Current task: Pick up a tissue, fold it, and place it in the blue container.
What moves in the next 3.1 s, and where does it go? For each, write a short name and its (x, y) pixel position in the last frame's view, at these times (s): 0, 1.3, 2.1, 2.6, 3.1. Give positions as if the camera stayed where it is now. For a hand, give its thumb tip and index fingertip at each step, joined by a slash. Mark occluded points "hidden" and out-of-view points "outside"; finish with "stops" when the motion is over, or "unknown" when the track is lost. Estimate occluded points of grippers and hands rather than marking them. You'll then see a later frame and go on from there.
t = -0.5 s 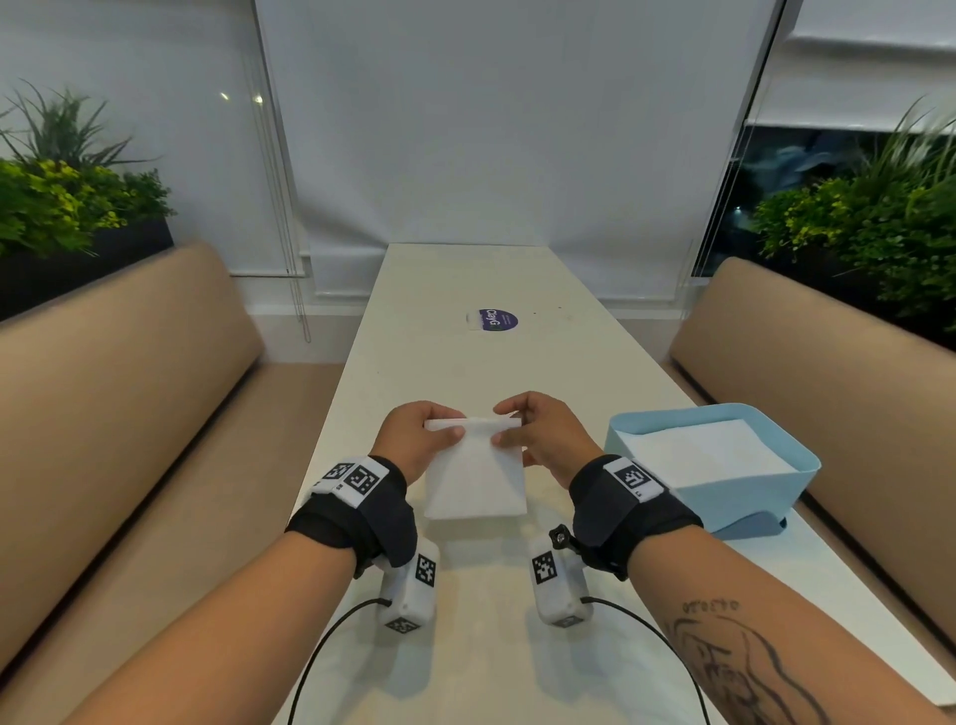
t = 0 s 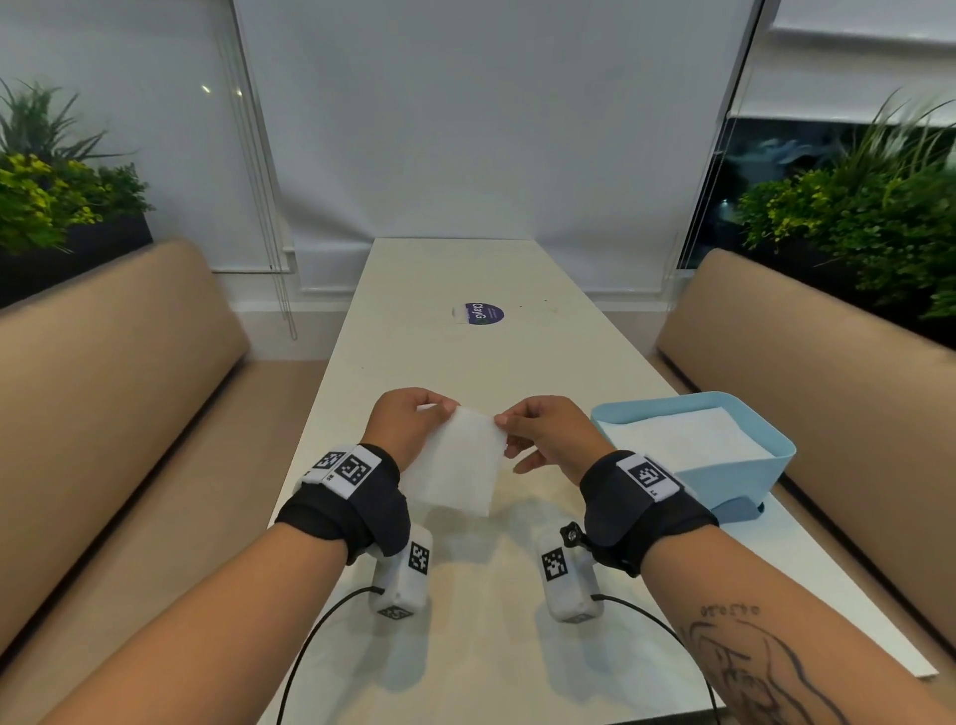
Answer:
folded white tissue: (456, 460) (710, 424) (711, 437) hidden hidden
light blue tissue container: (696, 454) (696, 454) (696, 454) (654, 462) (527, 433)
left hand: (449, 401)/(457, 411) (684, 435)/(679, 419) (679, 408)/(671, 399) (578, 423)/(561, 392) (448, 394)/(441, 373)
right hand: (493, 419)/(500, 428) (746, 409)/(741, 420) (748, 412)/(742, 408) (732, 437)/(704, 429) (598, 445)/(592, 403)

